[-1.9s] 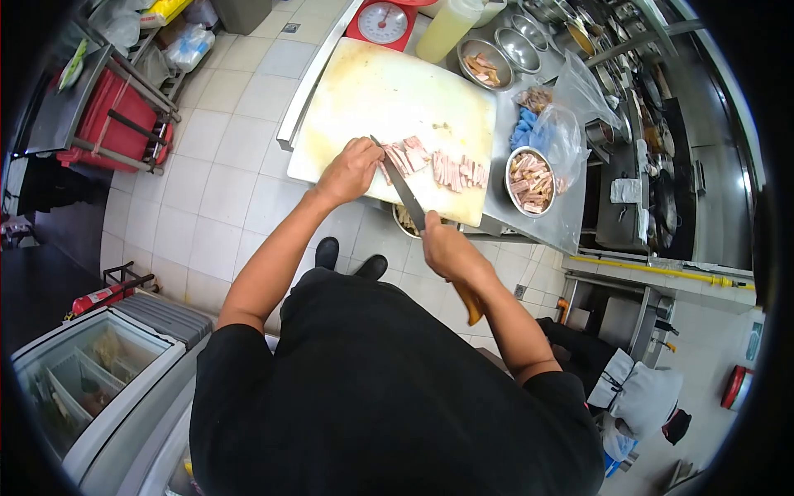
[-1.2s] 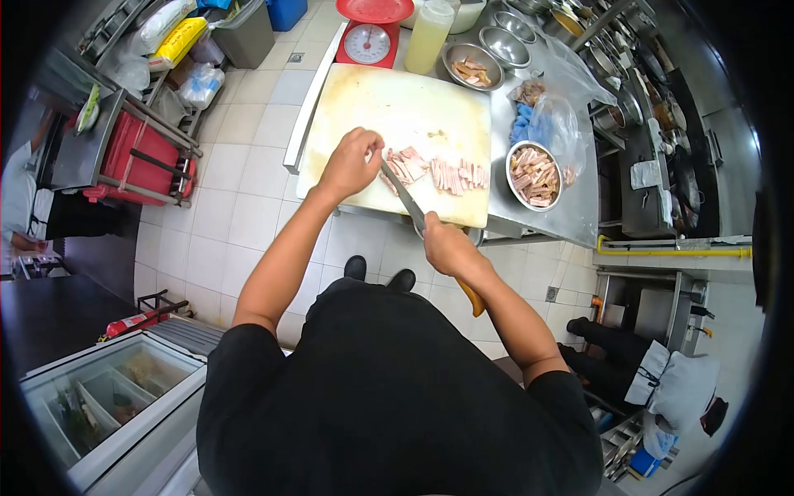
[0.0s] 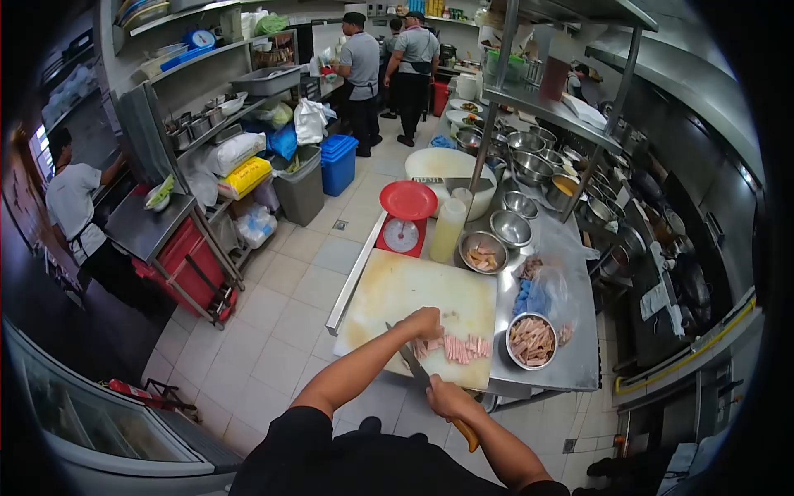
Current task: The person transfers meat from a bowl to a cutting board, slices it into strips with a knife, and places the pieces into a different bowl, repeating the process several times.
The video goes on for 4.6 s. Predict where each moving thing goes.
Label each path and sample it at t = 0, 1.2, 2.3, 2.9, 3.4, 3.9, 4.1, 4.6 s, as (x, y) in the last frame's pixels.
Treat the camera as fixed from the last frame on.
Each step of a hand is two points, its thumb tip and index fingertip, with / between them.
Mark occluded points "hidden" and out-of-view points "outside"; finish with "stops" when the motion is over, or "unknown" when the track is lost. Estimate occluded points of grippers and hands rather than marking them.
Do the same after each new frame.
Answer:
large knife with yellow handle: (426, 383) (450, 389) (448, 394) (439, 390) (432, 380) (425, 378) stops
browned slab of meat: hidden (388, 337) (412, 353) (413, 349) (411, 349) stops
left hand: (438, 334)/(432, 323) (392, 352)/(388, 323) (410, 350)/(412, 345) (407, 349)/(408, 345) (404, 349)/(407, 345) (400, 350)/(403, 347) stops
right hand: (428, 389)/(436, 390) (448, 394)/(454, 398) (455, 407)/(457, 401) (446, 399)/(446, 394) (438, 385)/(441, 381) (430, 388)/(433, 384) (432, 386)/(435, 383) (425, 386)/(429, 382)

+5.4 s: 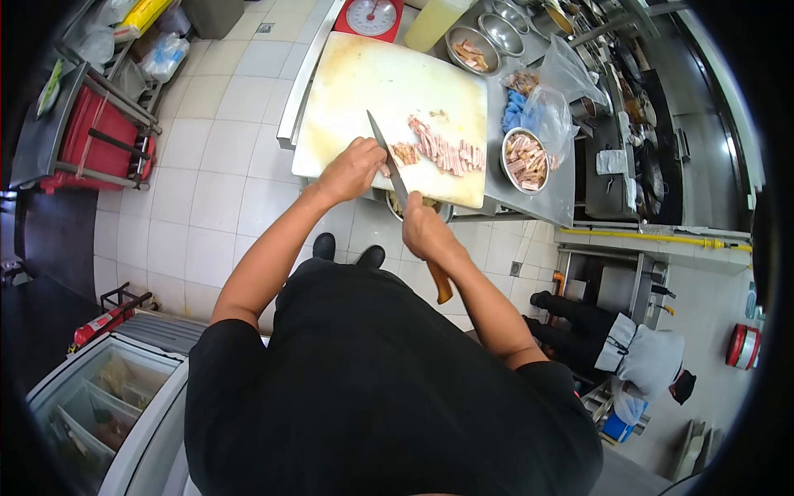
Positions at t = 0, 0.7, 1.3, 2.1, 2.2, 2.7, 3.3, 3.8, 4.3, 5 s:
large knife with yellow handle: (406, 206) (402, 210) (506, 197) (462, 211) (458, 209) (534, 230) (561, 268) (555, 239) (481, 222) (548, 246)
pile of pink meat strips: (447, 150) (447, 150) (446, 152) (439, 141) (437, 140) (549, 160) (529, 162) stops
left hand: (376, 167)/(380, 164) (376, 167)/(379, 166) (435, 169)/(404, 126) (454, 150)/(452, 135) (450, 144)/(448, 131) (553, 166)/(554, 155) (546, 176)/(549, 158) (493, 113)/(495, 100) (423, 146)/(419, 132) (539, 157)/(541, 153)
right hand: (415, 218)/(417, 211) (409, 224)/(411, 218) (506, 211)/(508, 206) (461, 217)/(459, 219) (458, 215)/(453, 216) (533, 232)/(527, 233) (559, 271)/(552, 268) (557, 243)/(546, 243) (484, 229)/(474, 229) (548, 251)/(537, 248)

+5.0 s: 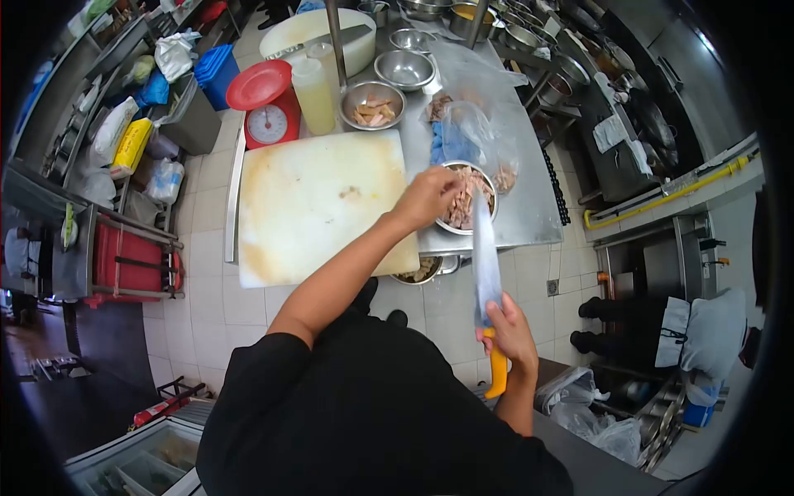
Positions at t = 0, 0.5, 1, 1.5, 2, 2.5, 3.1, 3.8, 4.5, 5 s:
large knife with yellow handle: (488, 291) (484, 279) (471, 262) (455, 277) (457, 268) (458, 255) (452, 249) (480, 267) (471, 252) (423, 282)
small stainless steel bowl: (372, 107) (371, 109) (353, 127) (326, 144) (308, 133) (377, 103) (403, 68) stops
heap of browned meat chunks: (373, 114) (372, 117) (352, 132) (330, 178) (339, 175) stops
small golden meat piece: hidden hidden hidden hidden (302, 142) (369, 116) (399, 79) (378, 91) (343, 114) (341, 246)
left hand: (454, 191)/(457, 185) (354, 122)/(336, 123) (319, 133)/(318, 129) (297, 165)/(295, 169) (276, 148)/(278, 147) (345, 110)/(339, 110) (383, 69)/(372, 58) (398, 77)/(399, 70) (344, 121)/(343, 118) (343, 251)/(340, 241)
right hand: (485, 299)/(478, 297) (482, 290)/(477, 294) (469, 272)/(462, 269) (457, 287)/(448, 287) (459, 279)/(449, 279) (459, 265)/(450, 265) (453, 255)/(448, 262) (476, 276)/(466, 280) (472, 264)/(465, 260) (423, 289)/(427, 292)

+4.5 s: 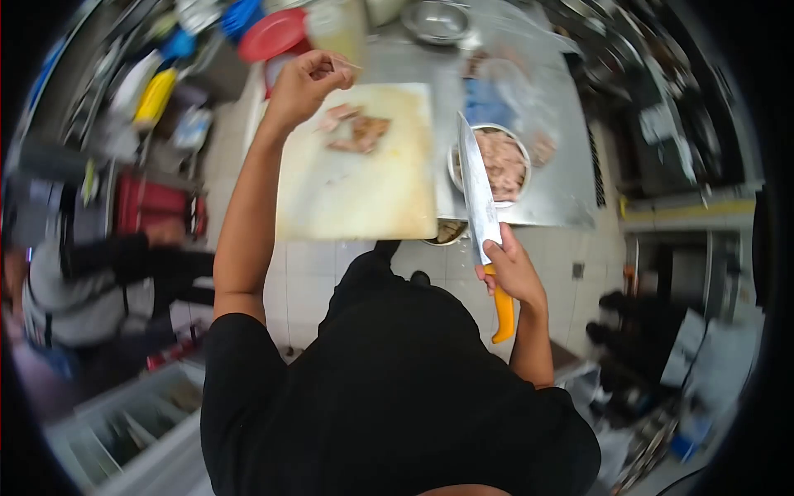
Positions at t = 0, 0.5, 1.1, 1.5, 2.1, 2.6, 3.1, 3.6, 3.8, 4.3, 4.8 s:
large knife with yellow handle: (485, 227) (428, 254) (406, 264) (387, 267) (378, 256) (376, 254) (382, 271) (389, 274) (404, 266) (415, 252) (415, 254)
small golden meat piece: (347, 66) (348, 206) (349, 207) (349, 207) (349, 208) (346, 200) (353, 197) (374, 182) stops
long thin meat piece: hidden (337, 146) (337, 146) (337, 146) (337, 146) (337, 146) (337, 146) (343, 142) (350, 138) (355, 205) (356, 209)
left hand: (348, 73)/(348, 70) (349, 210)/(347, 200) (338, 209)/(339, 204) (337, 210)/(340, 205) (332, 208)/(333, 206) (331, 209)/(333, 207) (332, 199)/(332, 193) (332, 153)/(337, 144) (341, 145)/(347, 137) (341, 216)/(345, 208) (340, 211)/(341, 203)
right hand: (484, 241)/(478, 235) (427, 262)/(432, 264) (411, 272)/(417, 264) (393, 277)/(396, 269) (386, 262)/(391, 256) (377, 257)/(389, 255) (383, 276)/(396, 272) (386, 279)/(395, 283) (401, 271)/(407, 273) (414, 258)/(425, 261) (432, 261)/(433, 256)

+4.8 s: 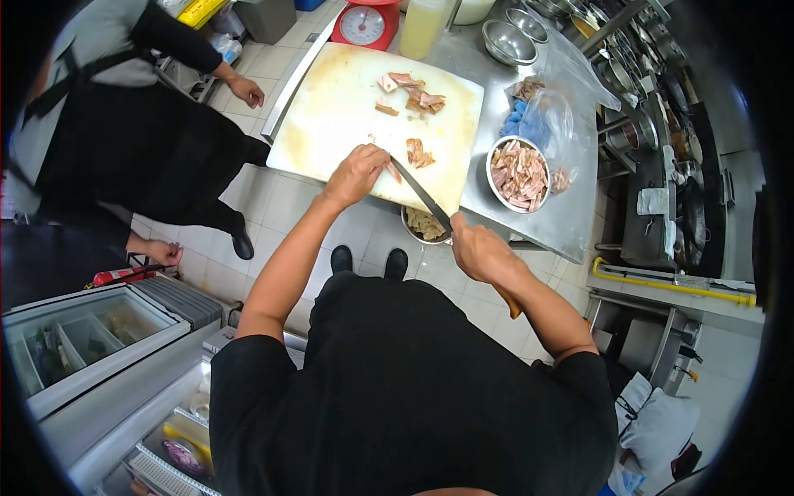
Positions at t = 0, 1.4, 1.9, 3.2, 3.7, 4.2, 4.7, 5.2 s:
large knife with yellow handle: (450, 227) (461, 205) (462, 156) (363, 186) (365, 204) (367, 216) (373, 207) (372, 203)
short brown meat piece: (386, 109) (386, 109) (386, 112) (360, 147) (361, 149) (368, 148) (365, 145) hidden
left hand: (382, 166)/(386, 158) (363, 106)/(368, 99) (380, 114)/(383, 108) (355, 143)/(361, 140) (353, 143)/(362, 140) (358, 144)/(365, 141) (361, 127)/(366, 124) (389, 99)/(386, 87)
right hand: (465, 237)/(465, 233) (467, 210)/(472, 214) (461, 168)/(458, 177) (360, 193)/(370, 199) (362, 218)/(369, 219) (366, 228)/(374, 232) (369, 215)/(380, 222) (367, 210)/(372, 220)

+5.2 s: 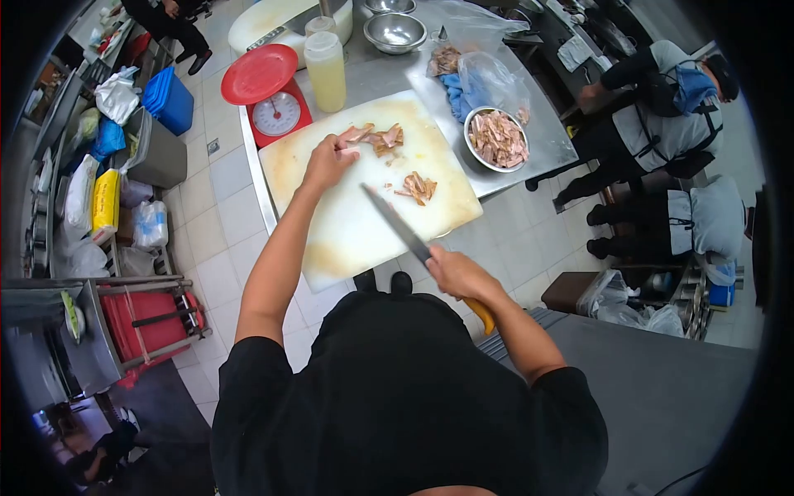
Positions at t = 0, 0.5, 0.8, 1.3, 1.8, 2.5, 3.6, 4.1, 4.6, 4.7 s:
large knife with yellow handle: (426, 255) (430, 250) (428, 254) (443, 268) (444, 262) (432, 250) (438, 257) stops
pale pink meat chunk: (349, 148) (364, 208) (379, 214) (382, 213) (383, 211) (382, 205) (377, 213) stops
left hand: (356, 160)/(344, 152) (375, 206)/(364, 198) (377, 222)/(376, 215) (377, 212)/(378, 206) (378, 211)/(380, 205) (376, 207)/(378, 200) (370, 213)/(372, 206) stops
right hand: (429, 265)/(435, 267) (435, 256)/(441, 261) (430, 258)/(438, 257) (454, 280)/(462, 276) (458, 274)/(461, 269) (448, 265)/(447, 256) (455, 268)/(452, 262) (455, 270)/(453, 264) (446, 264)/(453, 260) (441, 267)/(447, 263)

